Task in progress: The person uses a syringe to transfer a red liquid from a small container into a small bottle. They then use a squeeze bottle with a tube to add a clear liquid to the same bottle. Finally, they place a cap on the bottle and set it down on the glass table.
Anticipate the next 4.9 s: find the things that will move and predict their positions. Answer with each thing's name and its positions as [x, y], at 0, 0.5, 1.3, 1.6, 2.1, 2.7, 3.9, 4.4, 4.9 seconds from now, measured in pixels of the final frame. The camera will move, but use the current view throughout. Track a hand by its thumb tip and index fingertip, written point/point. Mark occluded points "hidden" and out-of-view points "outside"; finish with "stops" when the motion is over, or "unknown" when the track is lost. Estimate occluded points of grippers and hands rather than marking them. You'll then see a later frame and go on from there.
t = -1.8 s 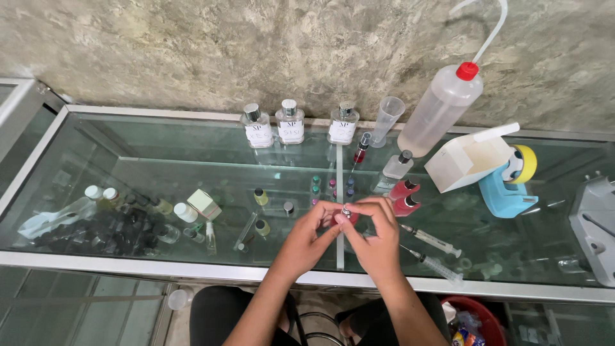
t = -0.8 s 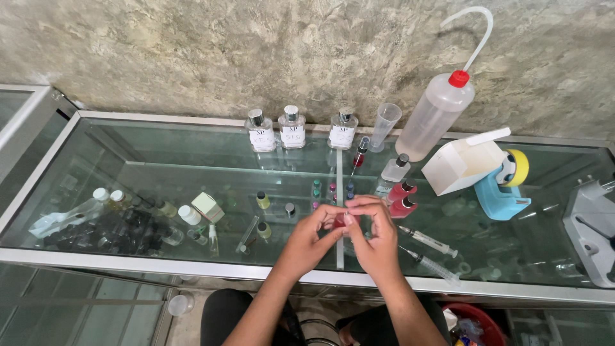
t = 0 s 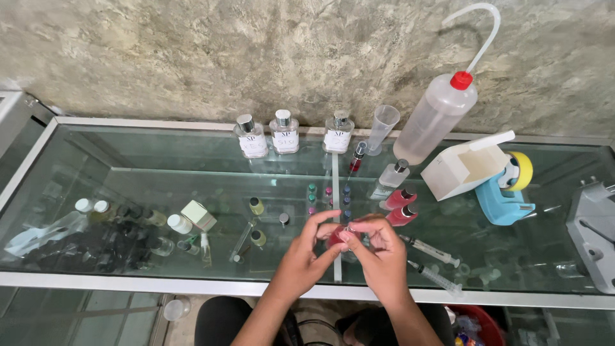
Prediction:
red perfume bottle: [339, 237] [358, 298] [362, 312] [351, 278] [317, 238] [263, 230] [329, 240] [357, 196] [385, 182]
small black and silver bottle cap: [283, 219] [283, 219] [283, 219] [283, 219] [283, 219] hidden [347, 229] [378, 185] [403, 168]
left hand: [345, 246]/[340, 214] [351, 291]/[342, 251] [355, 305]/[332, 266] [352, 280]/[313, 261] [326, 251]/[306, 245] [261, 231]/[260, 209] [342, 245]/[342, 218] [370, 204]/[364, 183] [395, 186]/[388, 171]
right hand: [345, 235]/[353, 231] [379, 276]/[345, 273] [388, 298]/[348, 299] [365, 266]/[348, 270] [333, 232]/[320, 222] [292, 229]/[283, 223] [347, 237]/[349, 223] [365, 198]/[368, 188] [436, 178]/[435, 175]

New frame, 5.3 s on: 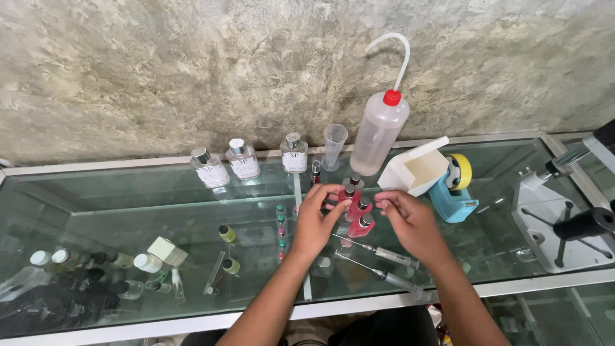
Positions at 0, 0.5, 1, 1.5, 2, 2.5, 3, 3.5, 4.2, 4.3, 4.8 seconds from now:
clear plastic syringe with needle: [402, 283] [402, 283] [402, 283] [402, 283] [402, 283] [397, 276] [391, 270] [386, 263] [402, 263] stops
left hand: [351, 202]/[344, 189] [350, 204]/[345, 188] [344, 207]/[348, 194] [347, 181]/[355, 171] [321, 206]/[329, 201] [274, 275]/[276, 246] [287, 276]/[286, 246] [287, 275]/[288, 246] [289, 275]/[287, 244] [288, 274]/[286, 244] [263, 221]/[264, 202]
right hand: [385, 202]/[375, 197] [383, 206]/[366, 195] [388, 208]/[371, 198] [423, 228]/[406, 228] [414, 231]/[403, 231] [380, 266]/[371, 259] [365, 289]/[360, 285] [387, 271]/[386, 271] [413, 262]/[413, 245] [407, 269]/[409, 252] [401, 268]/[399, 255]

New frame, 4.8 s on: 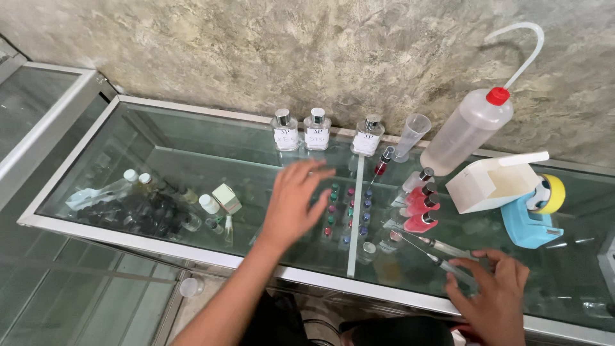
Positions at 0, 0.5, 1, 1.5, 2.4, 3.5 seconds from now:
clear perfume bottle with white label: [316, 135] [320, 135] [340, 210] stops
silver spray cap with dip tube: [318, 114] [326, 121] [332, 156] [341, 203] [340, 201] [302, 166]
left hand: [330, 190]/[334, 173] [319, 134]/[330, 123] [336, 213]/[352, 199] [343, 214]/[353, 191] [342, 210]/[337, 190] [308, 161]/[295, 166]
right hand: [452, 276]/[454, 262] [451, 277]/[452, 263] [376, 267]/[386, 249] [330, 223]/[335, 195] [331, 223]/[332, 208] [324, 224]/[334, 201]

